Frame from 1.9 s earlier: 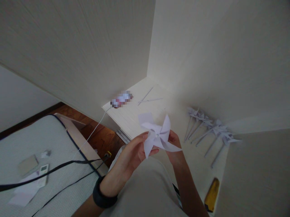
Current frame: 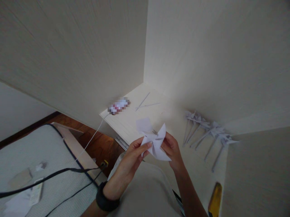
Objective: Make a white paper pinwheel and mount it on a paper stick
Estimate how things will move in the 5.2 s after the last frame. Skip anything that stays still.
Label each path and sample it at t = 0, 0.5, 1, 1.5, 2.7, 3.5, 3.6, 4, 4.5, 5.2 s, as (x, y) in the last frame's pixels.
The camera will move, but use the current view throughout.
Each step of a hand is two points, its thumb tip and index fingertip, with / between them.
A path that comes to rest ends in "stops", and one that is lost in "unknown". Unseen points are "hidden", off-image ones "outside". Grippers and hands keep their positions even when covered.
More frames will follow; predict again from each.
white paper pinwheel head: (155, 142) (159, 141) (185, 150) (185, 153) (190, 156) (182, 152) stops
left hand: (154, 143)/(154, 138) (159, 142)/(158, 141) (189, 155)/(185, 145) (179, 153)/(178, 144) (182, 153)/(181, 153) (179, 156)/(180, 151) (177, 154)/(179, 151) (177, 153)/(176, 156) (176, 152)/(179, 155) (180, 152)/(181, 142)
right hand: (157, 140)/(156, 137) (163, 144)/(159, 136) (183, 152)/(180, 145) (184, 151)/(182, 147) (187, 153)/(189, 149) (181, 152)/(181, 147) (180, 152)/(180, 147) (179, 150)/(179, 147) stops

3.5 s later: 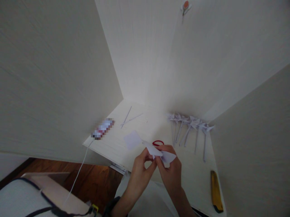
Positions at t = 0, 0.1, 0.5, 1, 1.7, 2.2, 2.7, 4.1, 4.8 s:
white paper pinwheel head: (159, 154) (159, 154) (159, 154) (160, 153) (159, 153) (156, 153) (150, 152) (150, 153) (151, 158)
left hand: (158, 158)/(159, 153) (157, 157)/(159, 153) (156, 156)/(157, 159) (157, 156)/(161, 158) (156, 154)/(157, 145) (155, 153)/(154, 147) (147, 148)/(147, 148) (150, 152)/(148, 156) (150, 159)/(151, 160)
right hand: (159, 154)/(156, 149) (157, 154)/(155, 149) (157, 153)/(155, 149) (157, 153)/(156, 149) (156, 152)/(157, 148) (155, 152)/(156, 150) (153, 160)/(159, 145) (157, 161)/(155, 161) (160, 163)/(159, 161)

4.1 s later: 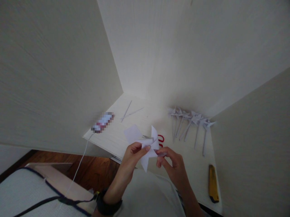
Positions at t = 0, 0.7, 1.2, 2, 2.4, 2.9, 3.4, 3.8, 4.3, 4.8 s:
white paper pinwheel head: (151, 148) (151, 153) (149, 150) (149, 153) (148, 154) (150, 154) (150, 151) (147, 152) (147, 154) (150, 150)
left hand: (151, 146)/(148, 150) (151, 153)/(151, 155) (150, 152)/(151, 149) (148, 155)/(148, 144) (147, 157)/(144, 140) (151, 156)/(148, 141) (150, 151)/(147, 140) (145, 155)/(148, 145) (144, 160)/(149, 148) (148, 152)/(140, 135)
right hand: (158, 155)/(156, 156) (161, 158)/(160, 156) (155, 158)/(152, 161) (157, 154)/(154, 155) (155, 158)/(154, 157) (154, 161)/(154, 166) (156, 155)/(154, 152) (156, 155)/(150, 150) (151, 159)/(149, 161) (153, 155)/(150, 156)

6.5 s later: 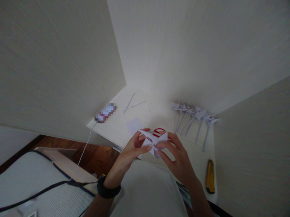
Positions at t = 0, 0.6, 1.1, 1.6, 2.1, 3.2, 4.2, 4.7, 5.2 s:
white paper pinwheel head: (153, 143) (154, 141) (155, 141) (154, 142) (155, 142) (154, 138) stops
left hand: (153, 147)/(151, 131) (157, 146)/(151, 131) (158, 148)/(152, 132) (159, 150)/(152, 133) (157, 148)/(154, 133) (154, 144)/(151, 133) stops
right hand: (160, 149)/(157, 148) (161, 146)/(156, 147) (160, 147)/(156, 147) (161, 148)/(156, 149) (164, 148)/(160, 148) (160, 143)/(160, 146) (160, 144)/(159, 147) (159, 143)/(158, 147) (159, 142)/(159, 146)

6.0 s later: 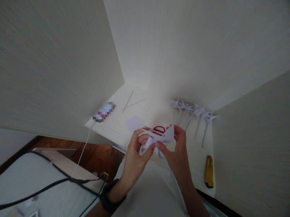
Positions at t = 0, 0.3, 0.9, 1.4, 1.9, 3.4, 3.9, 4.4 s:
white paper pinwheel head: (157, 140) (156, 140) (160, 136) (173, 129) (177, 130) (172, 135) stops
thin white paper stick: (135, 104) (135, 104) (135, 104) (135, 104) (135, 104) (132, 105) (140, 87) (149, 99)
left hand: (155, 143)/(148, 130) (155, 144)/(150, 131) (158, 140)/(152, 125) (134, 108)/(132, 104) (127, 108)/(125, 105) (122, 111)/(120, 109) (127, 105)/(128, 105) (130, 101)/(129, 102)
right hand: (158, 140)/(169, 128) (156, 142)/(156, 136) (158, 135)/(157, 133) (172, 125)/(171, 127) (178, 127)/(175, 129) (171, 133)/(169, 133) unknown

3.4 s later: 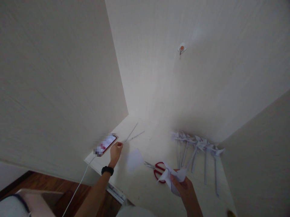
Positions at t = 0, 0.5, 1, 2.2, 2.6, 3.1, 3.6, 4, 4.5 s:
white paper pinwheel head: (172, 177) (171, 177) (171, 178) (158, 186) (157, 187) (157, 188) (156, 187) (157, 185) (158, 184)
thin white paper stick: (134, 137) (141, 122) (148, 135) (146, 166) (147, 169) (148, 168) (147, 173) stops
left hand: (124, 144)/(122, 142) (128, 139)/(129, 139) (130, 138)/(130, 139) (143, 150)/(142, 151) (142, 155)/(142, 155) (144, 159)/(145, 157) (147, 167)/(146, 166) (146, 172)/(147, 171) (148, 175)/(148, 172)

